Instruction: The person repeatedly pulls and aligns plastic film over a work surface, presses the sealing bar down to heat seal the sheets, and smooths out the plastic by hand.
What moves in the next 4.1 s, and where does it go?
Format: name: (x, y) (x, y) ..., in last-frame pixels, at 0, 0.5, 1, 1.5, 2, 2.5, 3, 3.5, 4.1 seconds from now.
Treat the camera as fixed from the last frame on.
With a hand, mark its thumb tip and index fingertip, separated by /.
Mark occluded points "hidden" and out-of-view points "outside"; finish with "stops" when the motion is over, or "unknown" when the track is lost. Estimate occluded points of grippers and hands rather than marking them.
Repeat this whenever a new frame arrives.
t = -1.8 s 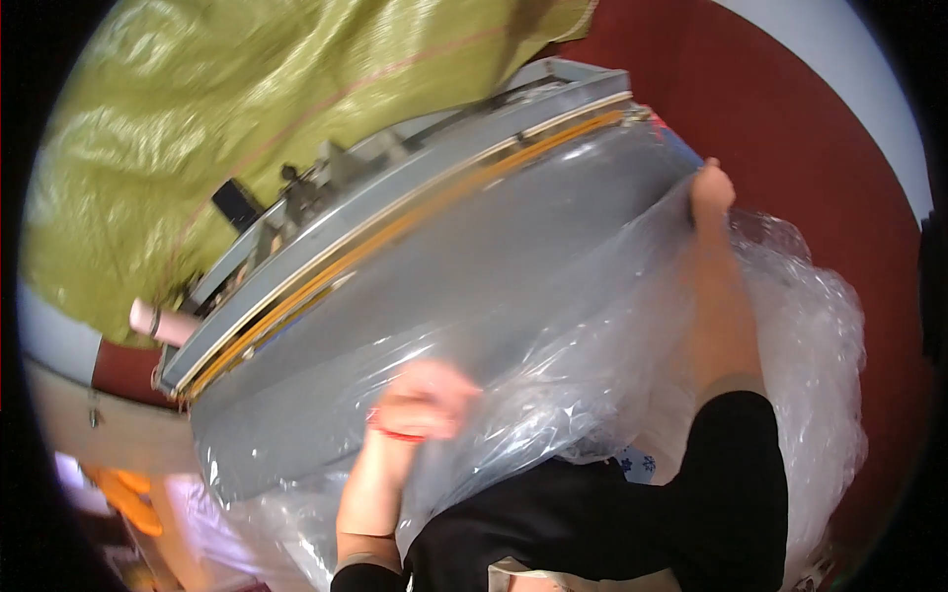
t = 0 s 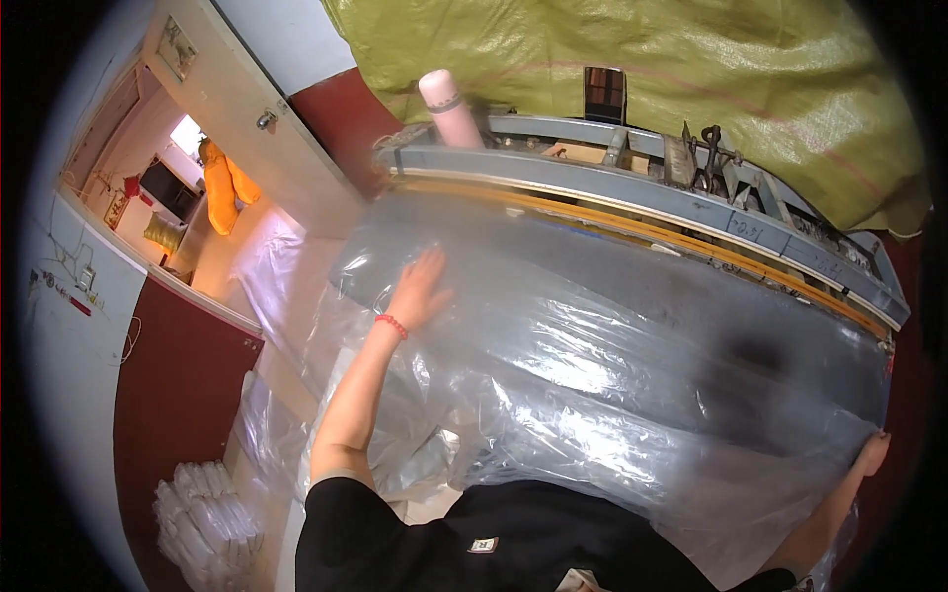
clear plastic film: (578, 407) (585, 392) (652, 372) (670, 349) (656, 343) (629, 382) (563, 410) (550, 423) (582, 409)
left hand: (447, 294)/(442, 257) (433, 237)/(429, 227) (384, 198)/(385, 201) (393, 188)/(395, 193) (373, 191)/(383, 199) (441, 227)/(441, 239) (508, 291)/(496, 282) (527, 310)/(517, 305) (489, 395)/(491, 396)

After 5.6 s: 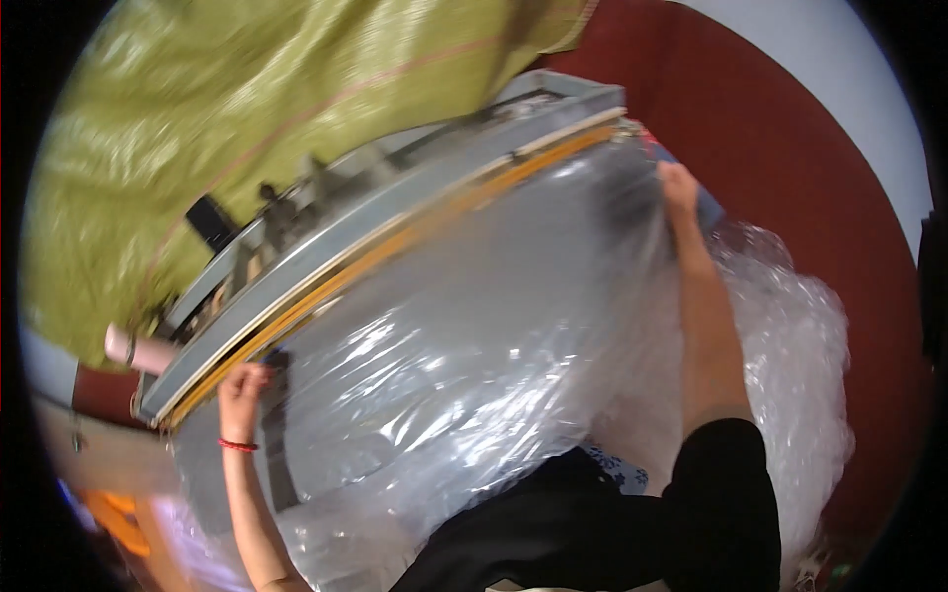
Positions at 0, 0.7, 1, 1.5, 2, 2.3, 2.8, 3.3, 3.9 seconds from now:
clear plastic film: (481, 385) (508, 365) (475, 397) (382, 455) (412, 414) (405, 418) (409, 424) (425, 378) (422, 360)
left hand: (257, 374)/(264, 379) (649, 394)/(656, 360) (577, 502)/(594, 486) (152, 501)/(144, 495) (273, 438)/(251, 413) (262, 397)/(249, 396) (269, 381)/(257, 374) (204, 388)/(210, 388) (200, 388)/(203, 396)
right hand: (667, 166)/(668, 174) (674, 169)/(673, 178) (675, 168)/(671, 171) (678, 165)/(675, 172) (686, 164)/(685, 177) (708, 168)/(702, 175) (756, 207)/(747, 205) (657, 142)/(653, 149) (608, 135)/(614, 139)

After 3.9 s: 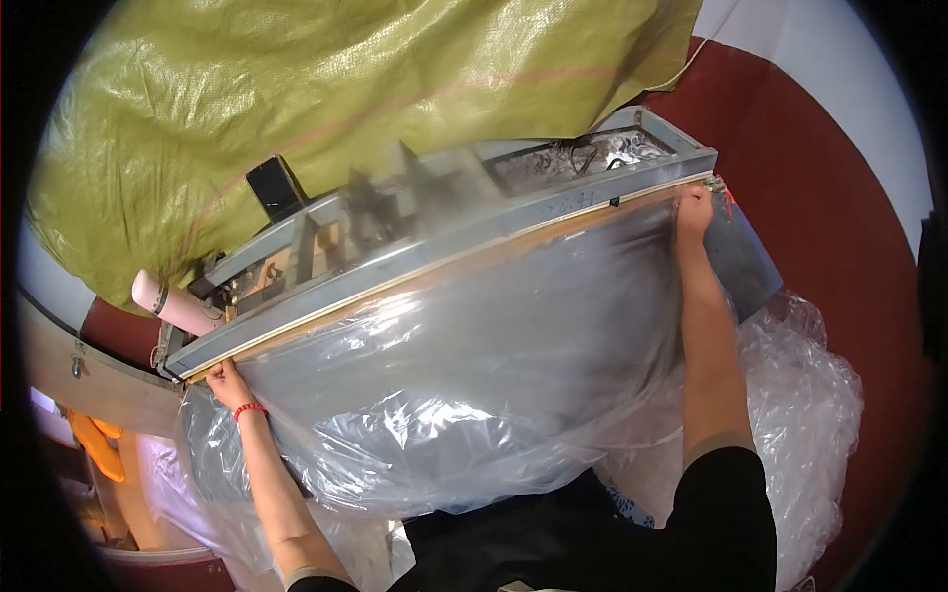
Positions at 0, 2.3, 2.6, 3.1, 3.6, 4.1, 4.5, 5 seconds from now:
clear plastic film: (474, 377) (478, 415) (466, 439) (468, 424) (453, 409) (445, 407) (465, 436) (477, 488)
left hand: (222, 357)/(223, 365) (268, 444)/(246, 427) (302, 412)/(284, 387) (275, 363)/(270, 365) (218, 358)/(225, 365) (209, 377)/(218, 373) (261, 389)/(271, 393) (371, 424)/(349, 431)
right hand: (686, 184)/(690, 188) (733, 260)/(735, 261) (748, 266)/(748, 266) (764, 260)/(761, 262) (660, 189)/(663, 194) (669, 193)/(673, 191) (753, 301)/(753, 301) (527, 327)/(523, 268)

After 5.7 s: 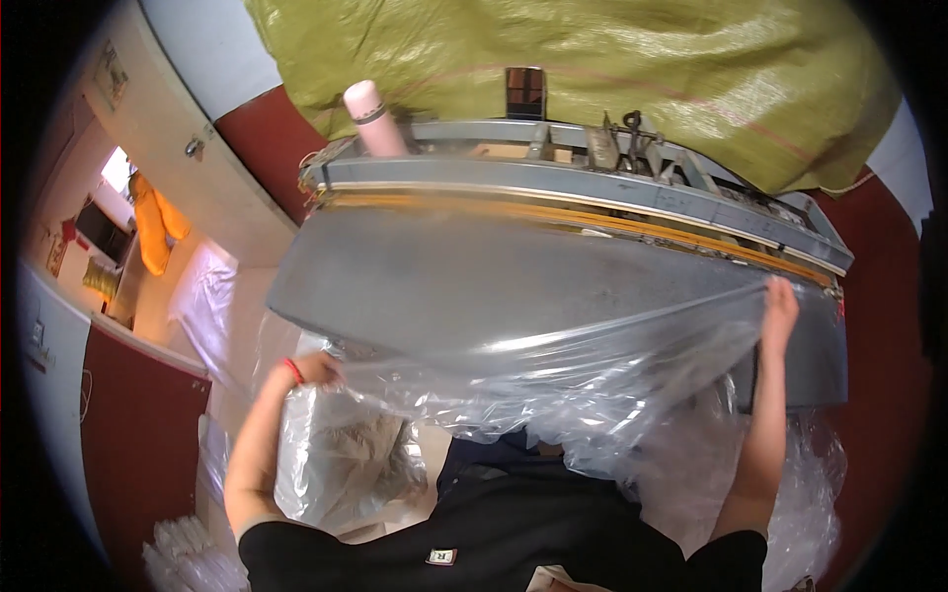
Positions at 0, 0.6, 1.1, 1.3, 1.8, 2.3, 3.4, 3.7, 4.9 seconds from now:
clear plastic film: (563, 392) (523, 359) (475, 350) (434, 354) (414, 359) (362, 430) (453, 340) (508, 368) (665, 383)
left hand: (331, 375)/(336, 374) (353, 257)/(336, 236) (274, 229)/(266, 221) (254, 322)/(246, 317) (252, 429)/(252, 429) (304, 340)/(287, 351) (248, 447)/(240, 430) (286, 449)/(289, 436) (680, 325)/(692, 304)
right hand: (774, 280)/(767, 284) (840, 350)/(841, 354) (847, 331)/(854, 340) (859, 318)/(865, 324) (803, 228)/(806, 222) (313, 416)/(288, 328) (662, 245)/(645, 231) (689, 300)/(677, 279) (726, 298)/(725, 305)

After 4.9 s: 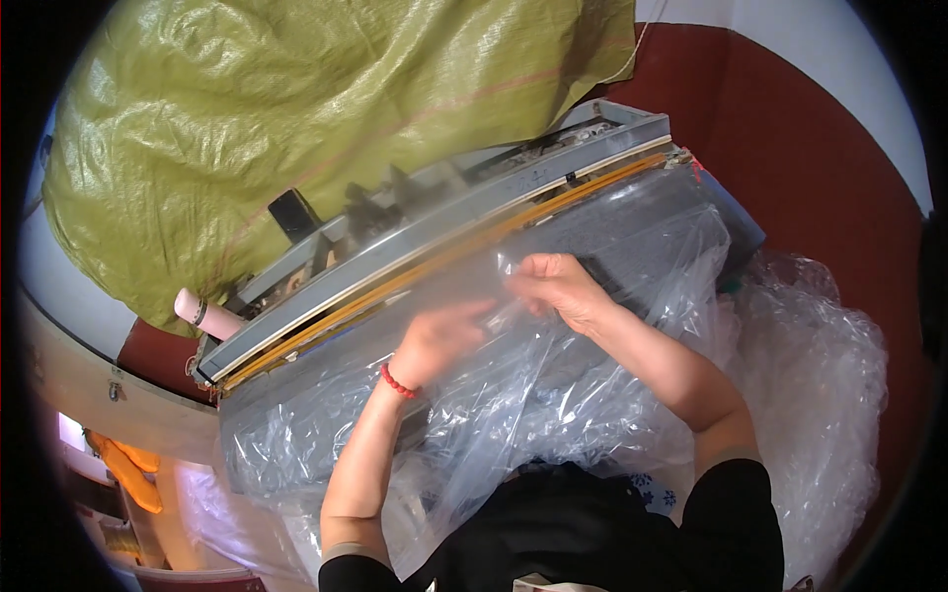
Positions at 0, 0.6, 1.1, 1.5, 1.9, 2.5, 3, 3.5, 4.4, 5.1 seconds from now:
clear plastic film: (504, 392) (569, 359) (549, 367) (489, 408) (467, 415) (481, 407) (479, 384) (457, 373) (399, 423) (462, 421)
left hand: (483, 337)/(488, 308) (447, 369)/(449, 369) (390, 419)/(396, 417) (340, 413)/(344, 414) (308, 371)/(311, 376) (343, 360)/(334, 360) (269, 358)/(274, 351) (262, 359)/(267, 365) (241, 410)/(238, 412) (319, 423)/(300, 402)
right hand: (511, 283)/(518, 287) (666, 231)/(673, 231) (704, 212)/(713, 211) (721, 201)/(727, 201) (717, 202)/(724, 205) (774, 209)/(770, 207) (703, 171)/(705, 173) (627, 174)/(633, 176) (425, 309)/(429, 299) (711, 215)/(716, 216)

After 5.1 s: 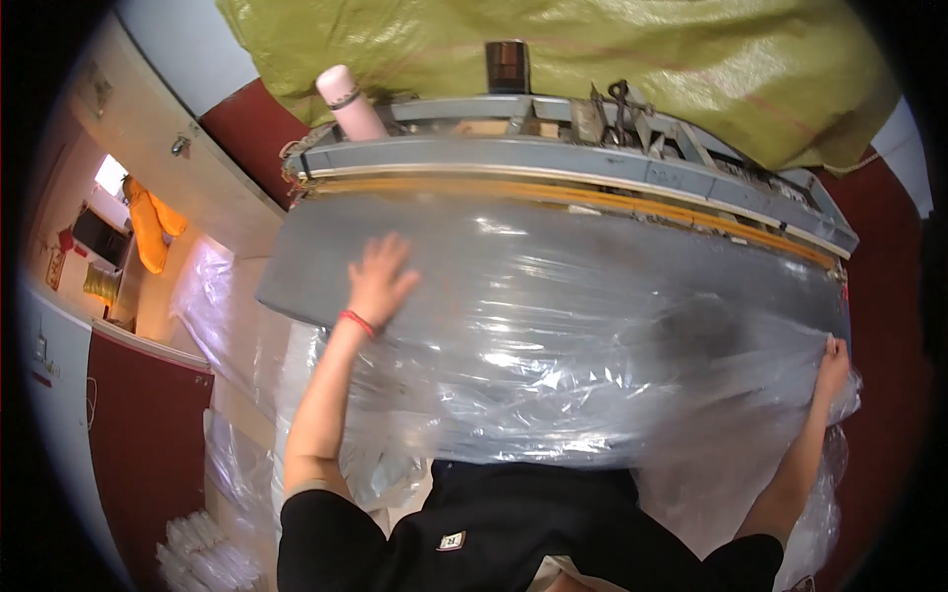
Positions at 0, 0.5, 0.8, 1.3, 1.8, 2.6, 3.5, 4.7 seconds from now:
clear plastic film: (563, 363) (600, 391) (625, 385) (574, 352) (572, 357) (594, 341) (599, 321) (530, 324)
left hand: (414, 279)/(407, 246) (666, 327)/(661, 288) (623, 309)/(650, 274) (435, 256)/(437, 216) (434, 259)/(434, 237) (380, 190)/(380, 193) (344, 186)/(345, 189) (241, 278)/(241, 272)
right hand: (833, 339)/(834, 342) (835, 340)/(836, 346) (835, 340)/(836, 347) (838, 344)/(839, 350) (846, 354)/(844, 355) (842, 303)/(840, 306) (815, 258)/(817, 260) (778, 221)/(761, 180)

